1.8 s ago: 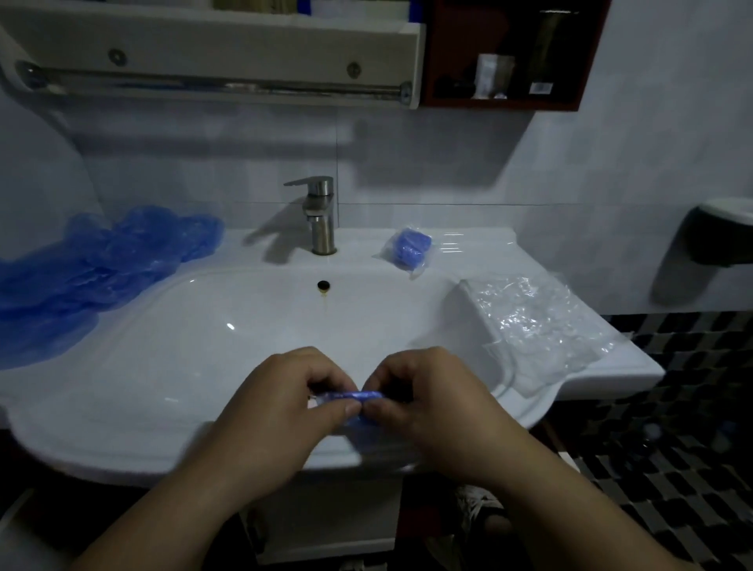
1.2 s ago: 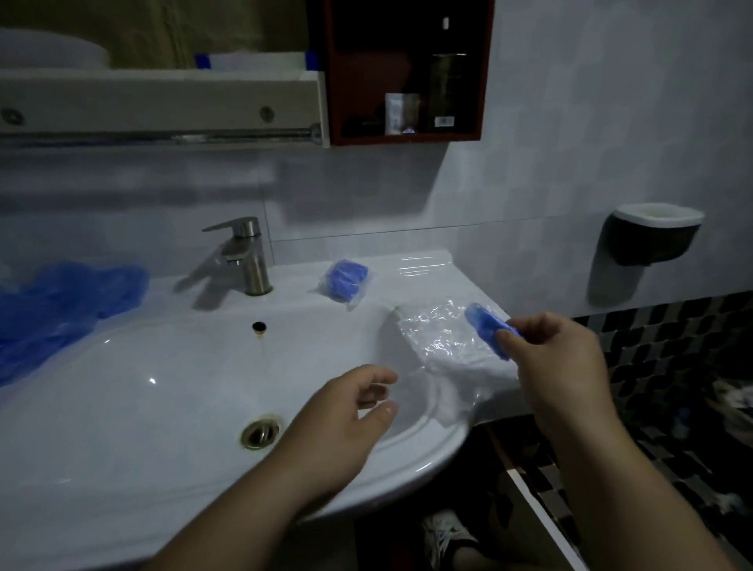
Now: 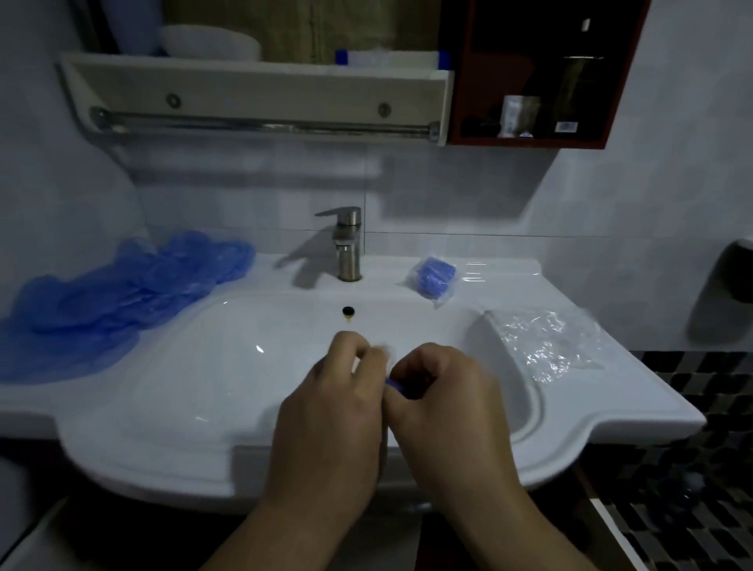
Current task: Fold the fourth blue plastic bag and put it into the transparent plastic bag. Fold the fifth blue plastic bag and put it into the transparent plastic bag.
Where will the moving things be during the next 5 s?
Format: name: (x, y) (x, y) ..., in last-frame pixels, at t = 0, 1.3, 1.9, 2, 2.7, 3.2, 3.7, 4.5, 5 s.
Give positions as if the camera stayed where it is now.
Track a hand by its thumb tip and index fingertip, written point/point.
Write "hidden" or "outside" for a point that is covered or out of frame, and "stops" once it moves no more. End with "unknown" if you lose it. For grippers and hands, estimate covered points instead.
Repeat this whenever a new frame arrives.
blue plastic bag: (394, 385) (404, 347) (423, 414) (441, 405) (569, 379) stops
transparent plastic bag: (385, 367) (407, 347) (404, 383) (421, 371) (556, 362) stops
blue plastic bag: hidden hidden (320, 288) (352, 356) (191, 257) (191, 257) (171, 263) (256, 306) (302, 375)
left hand: (384, 435)/(388, 367) (425, 410)/(447, 373) (366, 378)/(390, 356) (352, 342)/(362, 318) (362, 369)/(366, 344) (198, 351)/(188, 326) (180, 293)/(163, 265) (261, 305)/(253, 290) (265, 332)/(244, 299)
right hand: (378, 380)/(392, 388) (376, 433)/(366, 381) (426, 388)/(417, 369) (448, 367)/(439, 368) (581, 317)/(588, 312) (251, 405)/(261, 383) (276, 387)/(282, 373) (357, 349)/(357, 324) (333, 390)/(334, 371)

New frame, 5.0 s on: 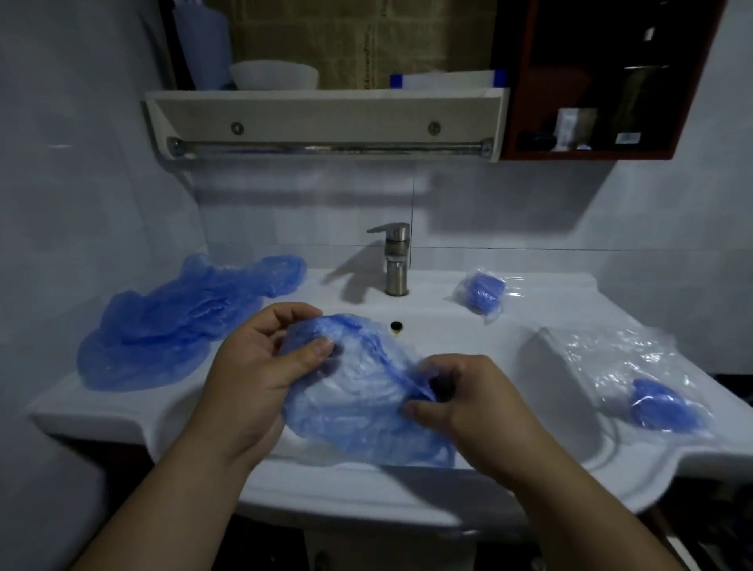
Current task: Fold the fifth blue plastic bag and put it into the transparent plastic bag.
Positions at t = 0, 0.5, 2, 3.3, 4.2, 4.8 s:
blue plastic bag: (362, 391) (384, 396) (414, 393) (414, 449) (452, 461) (484, 453)
left hand: (344, 351)/(321, 318) (308, 339)/(327, 347) (348, 332)/(354, 327) (351, 425)/(352, 441) (344, 438)/(343, 411) (417, 466)/(417, 406)
right hand: (400, 408)/(401, 389) (437, 390)/(443, 393) (479, 337)/(470, 351) (479, 426)/(487, 452) (344, 475)/(351, 473) (379, 500)/(368, 492)

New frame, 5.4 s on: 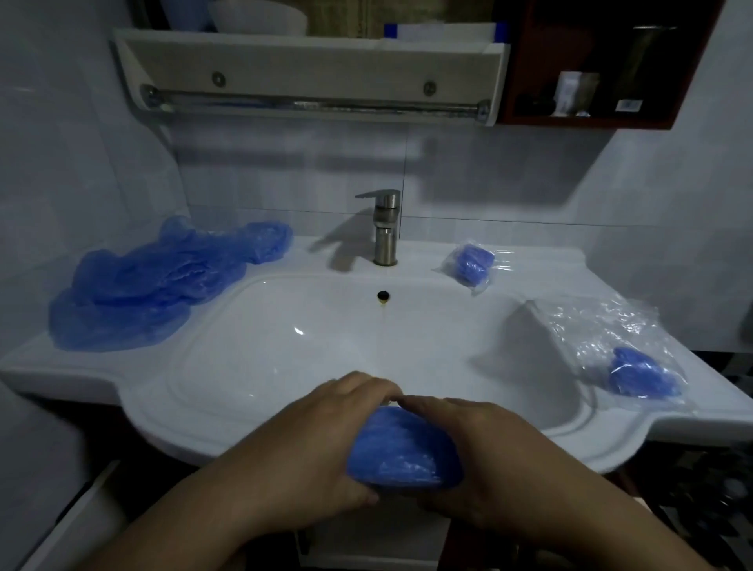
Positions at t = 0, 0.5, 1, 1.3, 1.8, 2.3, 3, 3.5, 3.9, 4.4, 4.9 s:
blue plastic bag: (402, 447) (420, 440) (406, 431) (414, 436) (376, 447) (370, 442) (417, 452) (409, 437) (470, 428) (357, 434) (394, 469)
left hand: (398, 491)/(419, 386) (377, 463)/(381, 454) (365, 409)/(368, 406) (376, 416)/(363, 409) (373, 425)/(359, 393) (349, 372)/(369, 360) (411, 477)/(411, 438) (378, 410)/(377, 416) (372, 412)/(370, 424) (311, 393)/(330, 388) (403, 470)/(419, 447)
right hand: (407, 493)/(383, 379) (462, 483)/(436, 450) (455, 416)/(446, 413) (458, 424)/(444, 383) (358, 465)/(370, 393) (394, 429)/(383, 394) (437, 489)/(420, 448) (441, 419)/(423, 403) (382, 511)/(355, 473) (413, 440)/(384, 414) (426, 421)/(395, 380)

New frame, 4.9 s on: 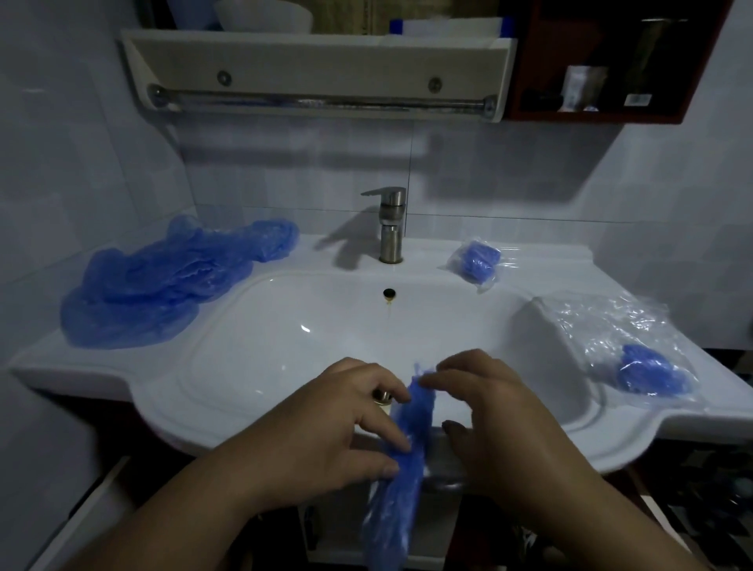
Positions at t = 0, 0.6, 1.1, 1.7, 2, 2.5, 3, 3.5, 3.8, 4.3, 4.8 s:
blue plastic bag: (402, 465) (407, 437) (409, 436) (413, 415) (408, 418) (413, 428) (404, 429) (404, 427) (407, 433) (404, 437) (405, 439)
left hand: (412, 466)/(428, 444) (421, 507)/(430, 451) (404, 448)/(409, 446) (422, 417)/(408, 437) (397, 424)/(405, 415) (394, 445)/(415, 435) (403, 436)/(407, 422) (421, 491)/(414, 464) (410, 428)/(405, 427) (413, 484)/(408, 449) (407, 425)/(401, 420)
right hand: (434, 418)/(403, 377) (421, 455)/(415, 465) (409, 482)/(432, 458) (418, 426)/(439, 441) (405, 427)/(424, 438) (421, 461)/(421, 448) (415, 434)/(432, 431) (408, 465)/(414, 459) (412, 429)/(418, 423) (405, 480)/(419, 447) (406, 422)/(411, 410)

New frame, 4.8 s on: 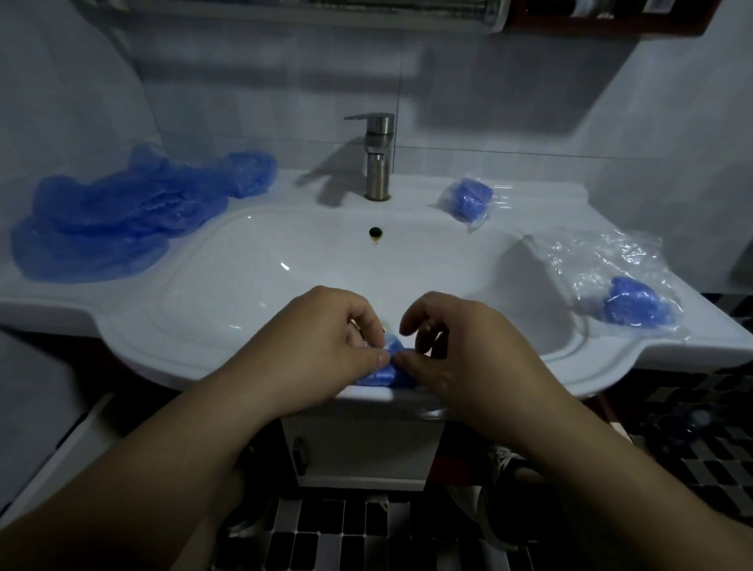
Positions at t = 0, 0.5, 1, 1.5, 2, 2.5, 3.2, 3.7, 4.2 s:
blue plastic bag: (637, 304) (637, 304) (637, 304) (637, 304) (611, 324) (455, 320) (409, 311) (422, 319) (415, 320)
transparent plastic bag: (620, 285) (620, 285) (620, 285) (620, 285) (607, 301) (450, 290) (418, 292) (419, 291) (414, 300)
blue plastic bag: (387, 367) (393, 368) (387, 372) (561, 249) (651, 294) (499, 275) (466, 238) (445, 250) (439, 235)
left hand: (390, 354)/(383, 349) (394, 371)/(385, 381) (391, 358)/(393, 363) (435, 291)/(439, 274) (457, 305)/(467, 288) (416, 250)/(429, 249) (396, 268)/(410, 273) (461, 297)/(461, 245) (413, 220)/(443, 222)
right hand: (387, 350)/(394, 338) (388, 369)/(392, 372) (386, 351)/(378, 349) (541, 264)/(555, 263) (655, 308)/(658, 318) (488, 289)/(497, 291) (471, 250)/(475, 238) (459, 261)/(452, 255) (450, 289)/(433, 245)

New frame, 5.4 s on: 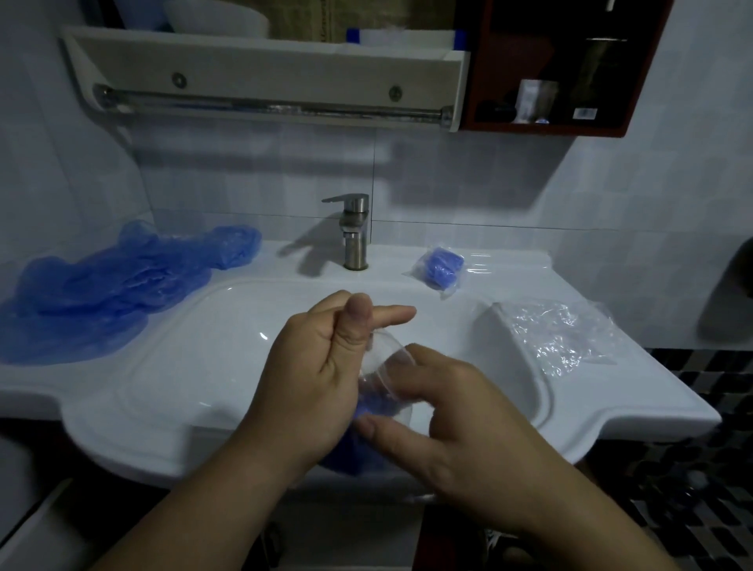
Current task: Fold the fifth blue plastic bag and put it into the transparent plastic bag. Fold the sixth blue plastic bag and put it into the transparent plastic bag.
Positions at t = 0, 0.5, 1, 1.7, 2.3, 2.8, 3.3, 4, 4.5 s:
blue plastic bag: (351, 457) (364, 460) (411, 417) (591, 366) (592, 374) stops
transparent plastic bag: (374, 406) (378, 409) (426, 371) (586, 340) (530, 333) stops
blue plastic bag: (371, 412) (373, 427) (406, 375) (591, 341) (586, 347) stops
blue plastic bag: hidden hidden hidden hidden (52, 277) (58, 269) (97, 215) (390, 287) (333, 359)
left hand: (355, 284)/(412, 303) (373, 298)/(408, 291) (430, 394)/(415, 374) (416, 336)/(408, 314) (284, 334)/(271, 308) (117, 271)/(108, 284) (72, 205)/(88, 198) (357, 368)/(366, 349) (349, 336)/(334, 324)
right hand: (354, 419)/(345, 392) (384, 394)/(397, 407) (515, 315)/(535, 309) (628, 355)/(606, 355) (323, 384)/(323, 360) (284, 382)/(288, 361) (302, 371)/(304, 356) (399, 314)/(393, 313) (375, 347)/(365, 357)

